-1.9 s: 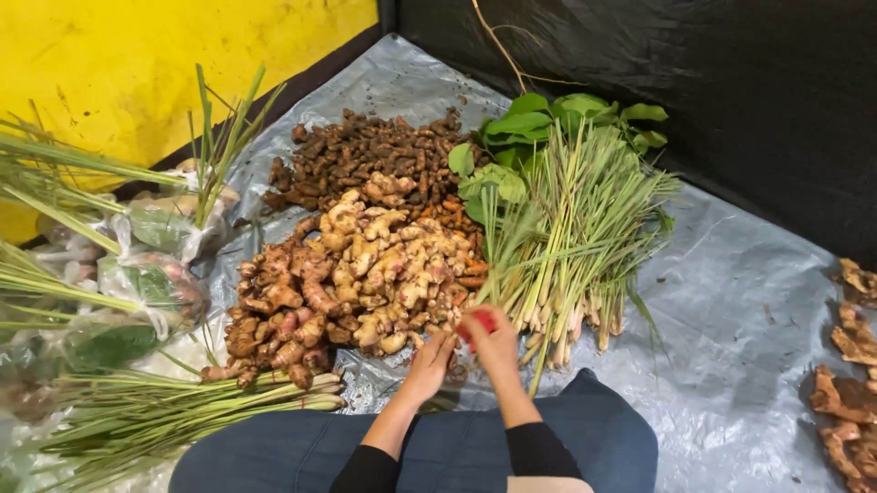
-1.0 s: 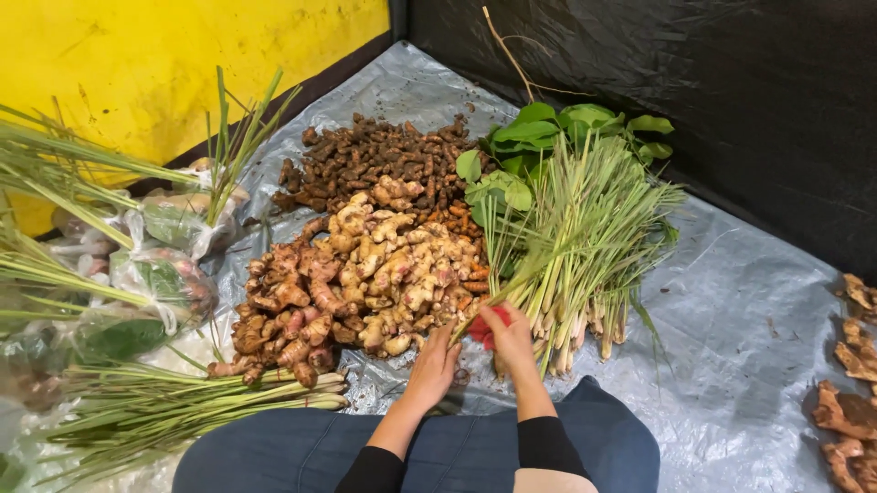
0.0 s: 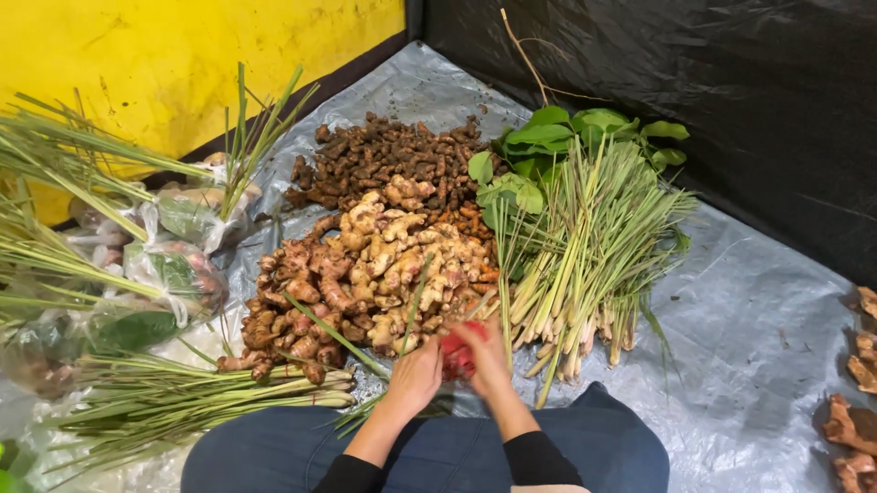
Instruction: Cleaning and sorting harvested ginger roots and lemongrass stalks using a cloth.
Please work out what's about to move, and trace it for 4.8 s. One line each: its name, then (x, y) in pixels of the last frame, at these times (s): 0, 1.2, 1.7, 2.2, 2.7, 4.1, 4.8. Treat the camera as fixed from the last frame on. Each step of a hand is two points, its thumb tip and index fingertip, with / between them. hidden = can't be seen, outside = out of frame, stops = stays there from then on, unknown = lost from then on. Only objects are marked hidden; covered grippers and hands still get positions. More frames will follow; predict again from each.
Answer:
red cloth: (459, 352) (486, 336) (513, 321) (446, 357) (424, 361) (464, 356) (437, 351)
small bunch of lemongrass stalks: (363, 356) (384, 311) (399, 240) (377, 287) (376, 277) (416, 292) (385, 285)
single lemongrass stalk: (504, 290) (504, 290) (504, 290) (504, 290) (504, 290) (470, 278) hidden
left hand: (437, 351)/(434, 347) (416, 315)/(413, 318) (356, 217)/(362, 213) (427, 306)/(426, 299) (401, 308)/(412, 297) (424, 339)/(431, 327) (415, 327)/(410, 312)
right hand: (458, 329)/(494, 310) (482, 314)/(481, 310) (522, 298)/(516, 302) (454, 331)/(445, 326) (418, 337)/(422, 317) (465, 346)/(470, 319) (422, 360)/(434, 322)

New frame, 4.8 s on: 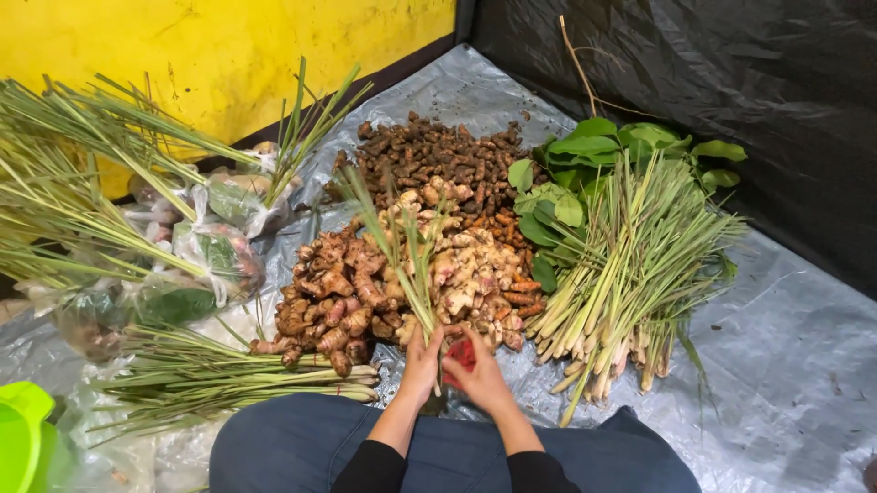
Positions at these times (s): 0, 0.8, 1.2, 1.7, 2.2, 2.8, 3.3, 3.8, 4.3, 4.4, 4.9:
red cloth: (460, 356) (464, 379) (466, 376) (460, 372) (436, 374) (452, 380) (544, 367) (672, 348) (648, 333) (642, 331) (555, 362)
small bunch of lemongrass stalks: (414, 285) (430, 281) (442, 283) (433, 276) (405, 264) (443, 259) (577, 207) (686, 253) (682, 378) (677, 381) (660, 386)
left hand: (441, 329)/(436, 314) (437, 329)/(446, 325) (448, 333)/(467, 330) (446, 333)/(443, 316) (415, 315)/(424, 313) (446, 327)/(450, 320) (520, 280)/(515, 262) (568, 321)/(576, 301) (566, 403)/(579, 381) (563, 415)/(569, 384) (554, 413)/(543, 374)
right hand: (445, 363)/(459, 326) (456, 354)/(446, 352) (465, 343)/(453, 346) (459, 347)/(457, 335) (425, 372)/(430, 353) (444, 370)/(446, 350) (536, 371)/(535, 351) (679, 324)/(695, 325) (651, 315)/(664, 308) (642, 314)/(653, 309) (553, 363)/(545, 349)

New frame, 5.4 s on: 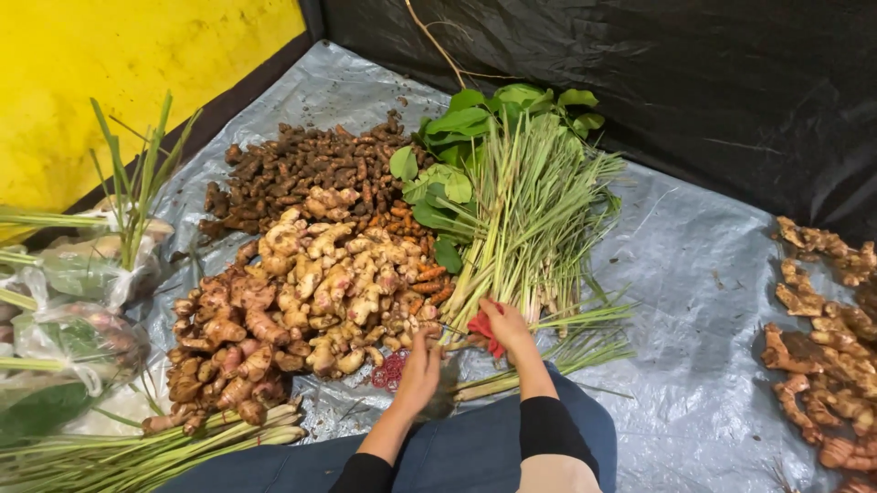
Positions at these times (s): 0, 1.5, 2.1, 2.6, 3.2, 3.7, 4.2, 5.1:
red cloth: (484, 330) (439, 359) (472, 314) (480, 302) (541, 287) (574, 285) (519, 323) (544, 290)
single lemongrass stalk: hidden (473, 280) (444, 316) (403, 328) (457, 307) (531, 350) (558, 346) hidden
left hand: (438, 346)/(441, 329) (416, 349)/(428, 341) (375, 371)/(383, 355) (294, 390)/(303, 376) (400, 358)/(403, 341) (475, 383)/(480, 367) (477, 362)/(473, 336) (468, 337)/(461, 338)
right hand: (484, 303)/(480, 319) (424, 350)/(419, 333) (469, 288)/(461, 288) (482, 275)/(473, 275) (555, 251)/(549, 241) (588, 257)/(597, 252) (518, 314)/(524, 308) (544, 278)/(560, 258)

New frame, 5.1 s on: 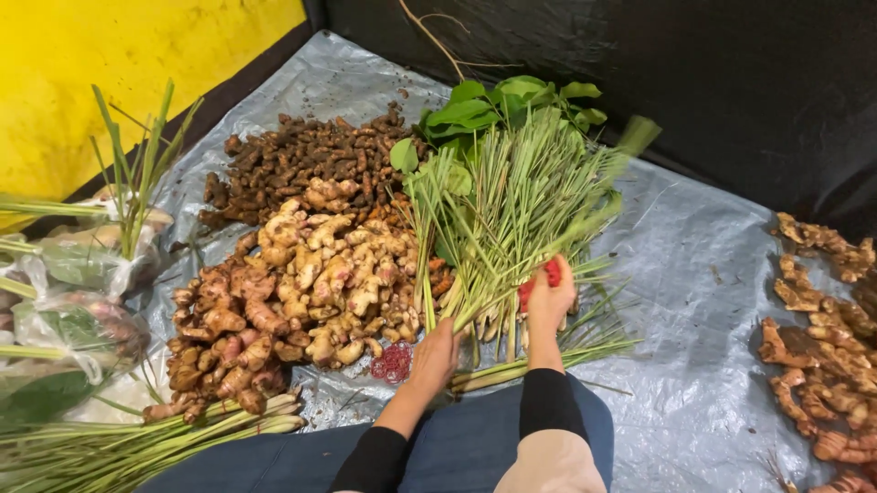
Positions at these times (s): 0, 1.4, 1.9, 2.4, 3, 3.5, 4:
red cloth: (539, 285) (481, 360) (522, 363) (524, 361) (518, 334) (495, 294) (466, 272)
small bunch of lemongrass stalks: (548, 362) (543, 362) (548, 363) (550, 356) (552, 308) (522, 249) (468, 214)
single lemongrass stalk: (528, 263) (380, 250) (374, 247) (380, 253) (377, 248) (389, 243) (412, 252)
left hand: (462, 332)/(455, 333) (386, 329)/(394, 332) (381, 339)/(385, 341) (384, 338)/(392, 338) (384, 336)/(392, 334) (394, 329)/(405, 330) (405, 331)/(415, 318)
right hand: (539, 273)/(555, 253) (504, 338)/(506, 344) (504, 346)/(532, 370) (515, 350)/(534, 367) (507, 331)/(529, 325) (482, 295)/(506, 279) (450, 279)/(466, 260)

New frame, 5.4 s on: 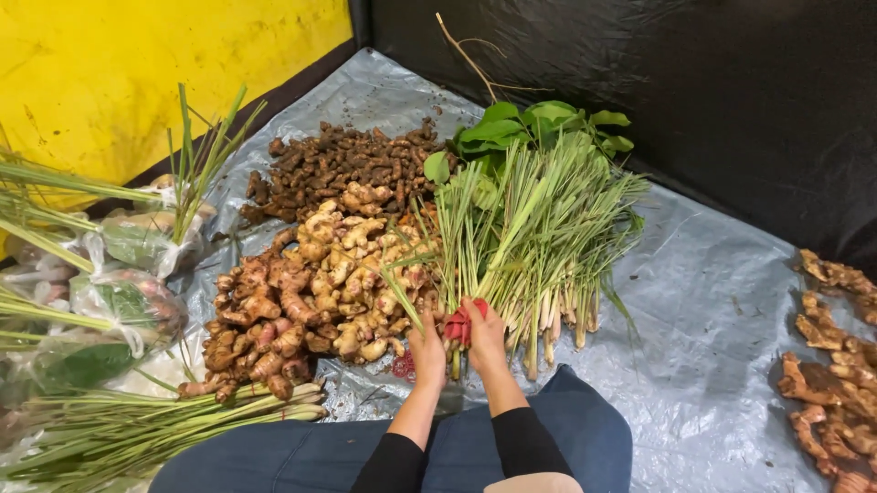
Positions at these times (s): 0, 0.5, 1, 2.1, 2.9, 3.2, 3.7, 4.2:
red cloth: (462, 323) (454, 339) (456, 329) (447, 359) (474, 328) (473, 335) (473, 339) (479, 354)
small bunch of lemongrass stalks: (507, 244) (477, 249) (451, 246) (379, 229) (458, 243) (458, 247) stops
left hand: (423, 313)/(442, 319) (444, 311)/(456, 308) (449, 302)/(464, 303) (404, 245)/(417, 246) (435, 309)/(439, 298) (437, 298)/(431, 277) (463, 371)/(447, 304) (451, 342)/(444, 297)
right hand: (466, 296)/(469, 309) (448, 328)/(446, 317) (461, 303)/(454, 315) (434, 349)/(438, 349) (474, 312)/(482, 315) (476, 319)/(485, 315) (476, 325)/(484, 319) (480, 340)/(475, 329)

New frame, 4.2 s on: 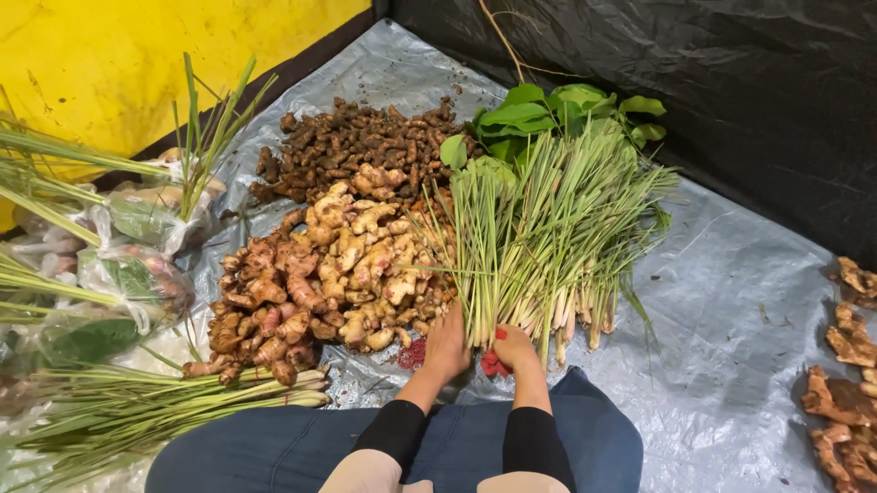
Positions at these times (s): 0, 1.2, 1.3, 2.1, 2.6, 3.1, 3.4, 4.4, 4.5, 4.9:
red cloth: (493, 360) (474, 319) (477, 317) (495, 317) (518, 346) (532, 332) (503, 328) (499, 327) (492, 329) (452, 339)
single lemongrass stalk: hidden hidden hidden hidden (562, 273) (563, 265) (539, 280) (531, 278) (529, 281) (470, 251)
left hand: (465, 346)/(460, 299) (468, 282)/(463, 283) (472, 280)/(466, 281) (473, 334)/(471, 326) (474, 365)/(462, 333) (481, 343)/(486, 337) (471, 340)/(482, 337) (461, 344)/(461, 345) (457, 340)/(456, 339) (441, 326)/(442, 326)
right hand: (495, 345)/(490, 333) (469, 318)/(472, 306) (471, 315)/(473, 310) (492, 292)/(498, 289) (532, 325)/(549, 316) (537, 307)/(543, 309) (517, 297)/(514, 298) (526, 284)/(505, 304) (525, 285)/(500, 304) (430, 323)/(436, 326)

